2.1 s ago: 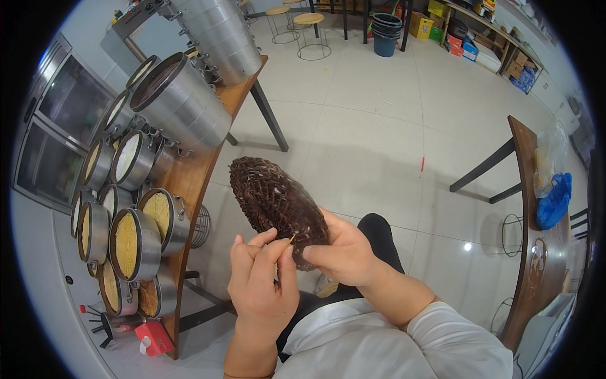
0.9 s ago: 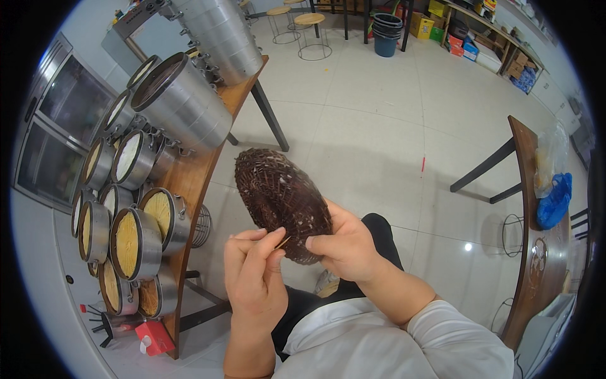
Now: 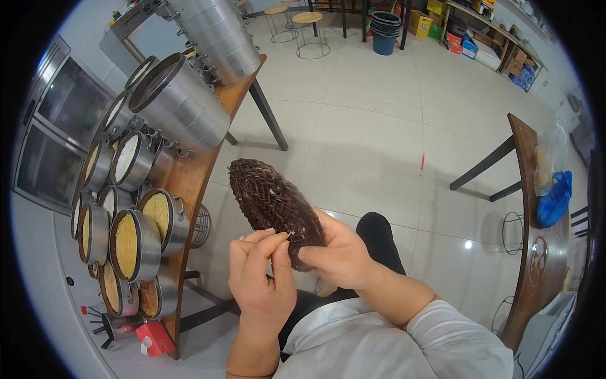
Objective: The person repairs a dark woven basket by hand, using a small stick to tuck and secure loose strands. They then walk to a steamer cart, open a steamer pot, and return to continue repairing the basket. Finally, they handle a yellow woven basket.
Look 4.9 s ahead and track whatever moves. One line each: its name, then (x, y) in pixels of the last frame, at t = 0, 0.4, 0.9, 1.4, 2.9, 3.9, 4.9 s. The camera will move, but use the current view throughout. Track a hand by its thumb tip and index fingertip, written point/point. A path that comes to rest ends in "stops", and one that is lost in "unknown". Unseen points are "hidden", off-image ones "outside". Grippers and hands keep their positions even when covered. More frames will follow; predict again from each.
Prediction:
dark woven basket: (276, 208) (272, 215) (273, 213) (268, 221) (266, 221) (267, 217) (263, 212)
small wooden stick: (290, 234) (285, 238) (287, 238) (284, 242) (298, 255) (297, 246) hidden
left hand: (283, 245)/(282, 235) (278, 246)/(277, 238) (280, 246)/(280, 238) (278, 248)/(275, 243) (292, 256)/(287, 251) (290, 254)/(289, 249) (278, 241)/(276, 236)
right hand: (299, 254)/(278, 200) (300, 260)/(273, 209) (299, 258)/(273, 206) (297, 263)/(268, 212) (303, 259)/(272, 212) (300, 255)/(272, 210) (284, 265)/(257, 212)

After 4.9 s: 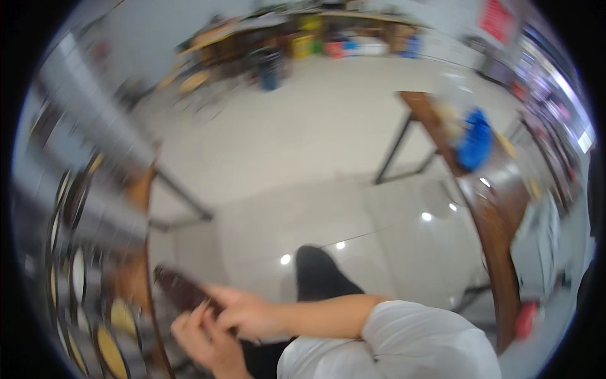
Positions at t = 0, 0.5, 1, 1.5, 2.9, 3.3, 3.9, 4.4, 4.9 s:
dark woven basket: (187, 292) (225, 251) (224, 251) (233, 234) (421, 108) (421, 108) (421, 108) hidden hidden
left hand: (207, 310)/(204, 307) (180, 272)/(176, 266) (188, 280)/(184, 279) (198, 278)/(196, 274) (264, 118)/(263, 127) (315, 47)/(316, 51) (378, 28)/(378, 28) (434, 20)/(433, 21) (470, 31)/(470, 32)
right hand: (220, 327)/(184, 293) (248, 291)/(216, 250) (244, 268)/(223, 233) (261, 254)/(239, 217) (391, 139)/(388, 136) (336, 59)/(332, 65) (408, 50)/(406, 52) (432, 114)/(429, 112) (481, 62)/(479, 63)

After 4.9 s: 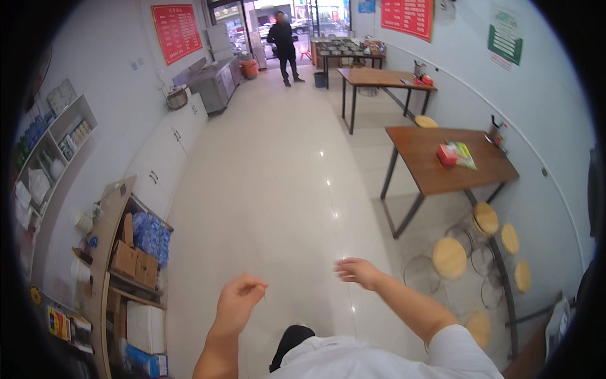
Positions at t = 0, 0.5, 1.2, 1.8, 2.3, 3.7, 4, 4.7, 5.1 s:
left hand: (263, 286)/(264, 287) (236, 90)/(237, 86) (246, 43)/(248, 41) (246, 36)/(248, 35) (246, 34)/(248, 33) (253, 58)/(253, 59) (260, 56)/(260, 56) (265, 44)/(265, 44) (261, 45)/(262, 46)
right hand: (342, 265)/(337, 265) (276, 126)/(272, 132) (296, 101)/(296, 102) (288, 82)/(289, 84) (282, 82)/(284, 83) (278, 53)/(278, 53) (277, 50)/(277, 51) (277, 47)/(278, 48) (281, 47)/(281, 48)

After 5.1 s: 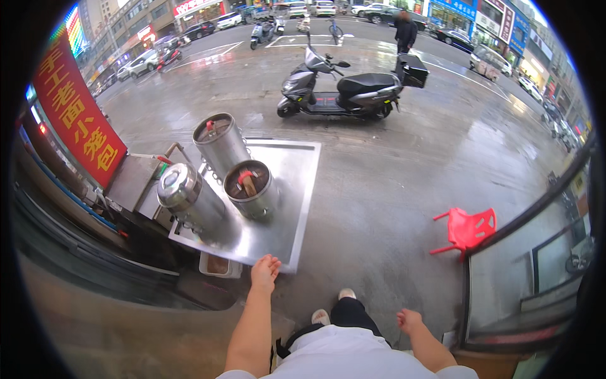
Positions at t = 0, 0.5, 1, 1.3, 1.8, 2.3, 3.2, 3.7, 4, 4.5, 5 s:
short steamer stack with red-handled woven lid: (251, 188) (251, 188) (251, 189) (260, 163) (289, 143) (261, 171) (259, 183) (257, 177) stops
steamer stack with domed steel lid: (190, 197) (190, 197) (190, 197) (190, 197) (190, 197) (190, 197) (190, 197) (189, 202) (196, 205) (169, 207) (161, 212)
left hand: (267, 256)/(269, 256) (210, 227)/(214, 229) (259, 229)/(259, 230) (264, 225)/(263, 227) (258, 224)/(246, 219) (238, 208)/(234, 208) (185, 235)/(184, 235) (187, 232)/(187, 230) (203, 236)/(205, 234) (172, 237)/(176, 231) (167, 240)/(172, 235)
right hand: (403, 311)/(401, 310) (369, 209)/(366, 208) (252, 185)/(253, 181) (270, 149)/(267, 145) (297, 132)/(296, 128) (269, 158)/(268, 154) (262, 180)/(261, 174) (266, 177)/(267, 173) (263, 212)/(265, 213) (271, 228)/(273, 231) (261, 228)/(264, 232)

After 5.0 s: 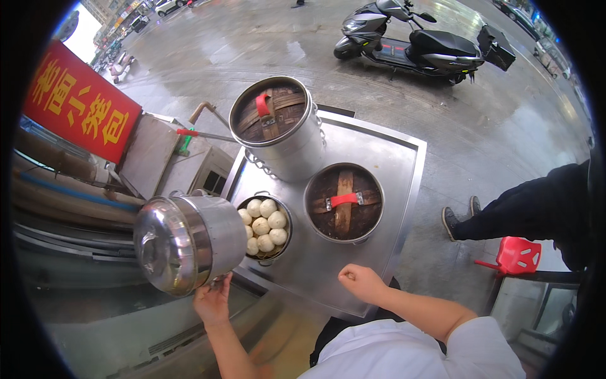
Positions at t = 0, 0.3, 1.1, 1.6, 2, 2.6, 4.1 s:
steamer stack with domed steel lid: (189, 244) (232, 227) (238, 235) stops
tall steamer stack with red-handled woven lid: (278, 127) (278, 127) (278, 127) (272, 135) (281, 107) (262, 88) (337, 259)
left hand: (206, 285)/(210, 270) (242, 270)/(245, 258) (289, 259)/(287, 242) (238, 171)/(248, 166) (241, 142)/(245, 131) (220, 128)/(225, 118) outside
right hand: (341, 278)/(343, 278) (362, 265)/(363, 266) (381, 152)/(373, 158) (300, 117)/(305, 137) (310, 98)/(312, 120) (299, 78)/(303, 104) outside

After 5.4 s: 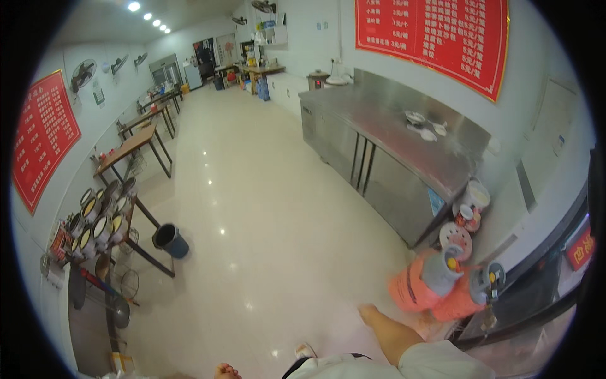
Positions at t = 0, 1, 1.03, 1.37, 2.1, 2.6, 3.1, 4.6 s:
left hand: (230, 366)/(229, 360) (212, 221)/(213, 225) (212, 210)/(213, 213) (213, 139)/(217, 139) (199, 136)/(199, 138) (196, 121)/(198, 122) (189, 113)/(191, 113) (188, 81)/(188, 81)
right hand: (359, 305)/(358, 310) (264, 166)/(269, 170) (268, 166)/(273, 170) (290, 165)/(292, 169) (238, 123)/(239, 124) (228, 112)/(229, 113) (220, 107)/(221, 107) (188, 81)/(188, 83)

